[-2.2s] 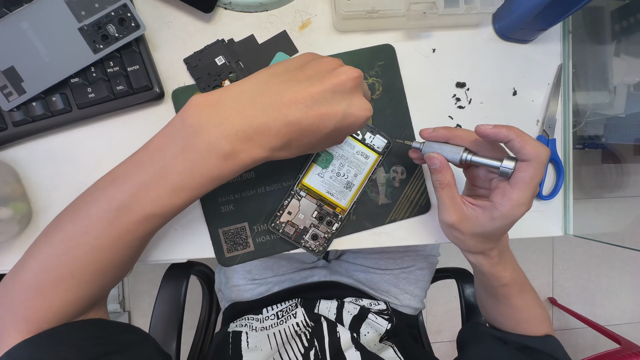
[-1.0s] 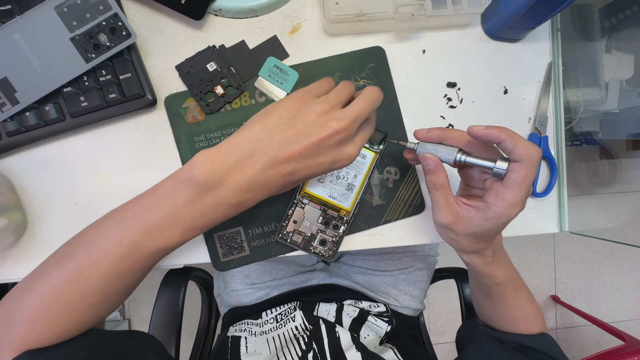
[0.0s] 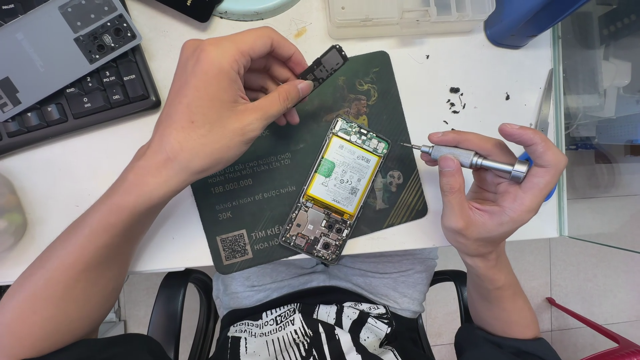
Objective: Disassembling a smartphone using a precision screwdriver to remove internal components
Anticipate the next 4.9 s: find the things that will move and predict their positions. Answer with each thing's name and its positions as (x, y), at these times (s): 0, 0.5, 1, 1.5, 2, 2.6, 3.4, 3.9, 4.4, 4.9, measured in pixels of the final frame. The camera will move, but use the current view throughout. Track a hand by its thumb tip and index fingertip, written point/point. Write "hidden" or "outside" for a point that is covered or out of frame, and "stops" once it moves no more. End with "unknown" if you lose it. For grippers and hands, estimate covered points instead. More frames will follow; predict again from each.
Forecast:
opened smartphone: (335, 190) (335, 190) (335, 190) (335, 190) (335, 190) (335, 190) (335, 190) (352, 184) (327, 172) (322, 178)
silver precision screwdriver: (468, 159) (473, 158) (481, 161) (409, 212) hidden hidden (414, 160) (483, 101) (499, 87) (469, 91)
small black speaker module: (321, 69) (347, 103) (355, 128) (351, 123) (342, 123) (340, 125) (368, 131) (428, 62) (446, 52) (427, 74)
left hand: (309, 89)/(299, 83) (329, 111)/(328, 106) (336, 125)/(338, 123) (336, 120)/(336, 117) (328, 118)/(328, 120) (326, 118)/(326, 120) (349, 134)/(342, 125) (379, 206)/(336, 130) (333, 209)/(339, 136) (322, 206)/(328, 148)
right hand: (445, 152)/(504, 135) (455, 150)/(521, 132) (468, 153)/(530, 133) (410, 191)/(382, 185) (352, 209)/(318, 203) (355, 202)/(314, 202) (387, 124)/(382, 109) (444, 73)/(455, 56) (460, 67)/(471, 56) (447, 87)/(448, 62)

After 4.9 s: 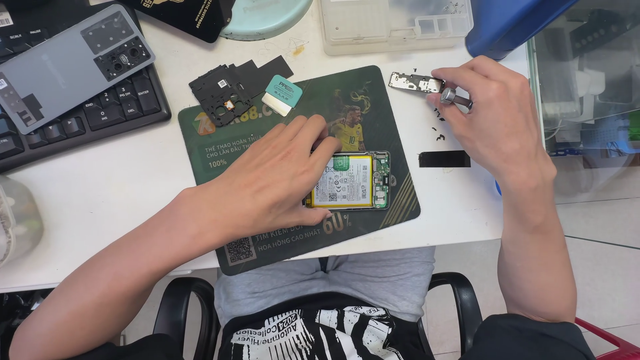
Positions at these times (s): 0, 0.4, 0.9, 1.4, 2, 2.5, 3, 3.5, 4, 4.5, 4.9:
opened smartphone: (322, 181) (325, 182) (323, 174) (320, 173) (321, 175) (323, 176) (324, 177) (334, 197) (330, 191) (348, 180) (342, 171)
silver precision screwdriver: (455, 98) (450, 132) (414, 156) (389, 179) (406, 159) (406, 149) (411, 142) (446, 182) (383, 193) (392, 200) (435, 134)
left hand: (322, 207)/(327, 152) (322, 210)/(331, 153) (323, 200)/(329, 147) (322, 202)/(322, 151) (322, 202)/(320, 155) (325, 203)/(322, 153) (324, 206)/(327, 149) (346, 177)/(348, 200) (343, 154)/(359, 199) (345, 175)/(359, 134) (333, 187)/(339, 132)
right hand: (435, 95)/(435, 73) (409, 125)/(410, 116) (389, 143)/(385, 146) (393, 142)/(380, 142) (383, 156)/(379, 141) (382, 141)/(380, 143) (382, 142)/(383, 139) (408, 211)/(405, 147) (360, 186)/(370, 135) (362, 194)/(381, 139) (345, 208)/(361, 133)

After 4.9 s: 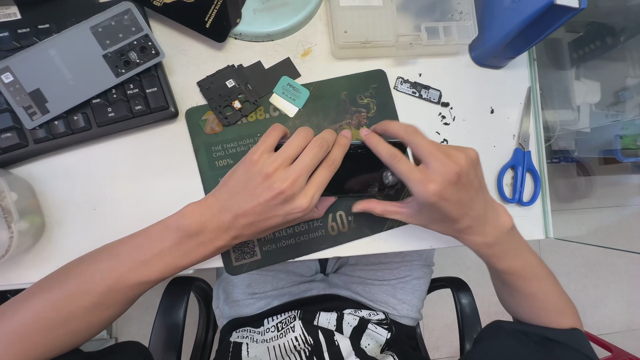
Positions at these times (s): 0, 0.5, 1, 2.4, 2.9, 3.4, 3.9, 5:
opened smartphone: (345, 170) (341, 162) (352, 170) (352, 171) (350, 171) (353, 171) (356, 175) (356, 177)
silver precision screwdriver: (440, 134) (467, 92) (447, 113) stops
teal-handled scraper blade: (289, 96) (289, 96) (289, 96) (386, 172) (381, 168) (383, 164) (388, 157) (381, 171)
left hand: (335, 187)/(343, 131) (336, 195)/(348, 119) (329, 181)/(346, 141) (333, 179)/(345, 146) (331, 177)/(345, 149) (332, 182)/(348, 153) (330, 185)/(350, 159) (331, 184)/(348, 165)
right hand: (347, 208)/(365, 133) (471, 101)/(467, 77) (321, 96)/(324, 82) (400, 164)/(395, 165) (398, 163)/(388, 161) (399, 159)/(392, 154) (390, 160)/(401, 157) (400, 148)/(389, 158)

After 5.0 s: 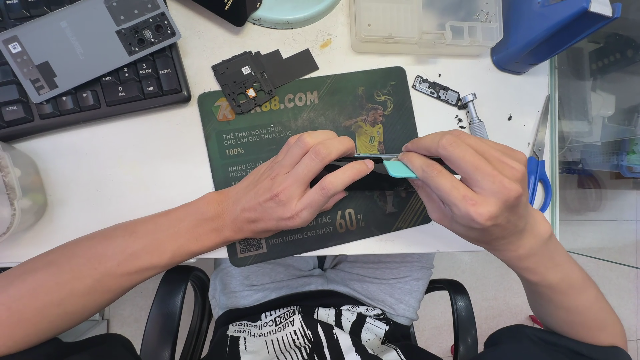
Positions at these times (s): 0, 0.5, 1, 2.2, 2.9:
opened smartphone: (370, 173) (370, 172) (371, 170) (364, 157) (374, 186)
teal-handled scraper blade: (400, 168) (397, 167) (402, 156) (488, 122) (480, 133)
left hand: (344, 178)/(363, 160) (345, 181)/(363, 159) (347, 175)/(363, 155) (336, 183)/(368, 130) (367, 206)/(386, 180)
right hand: (419, 146)/(407, 155) (406, 151)/(400, 153) (398, 149)/(400, 153) (472, 122)/(489, 105) (369, 216)/(380, 145)

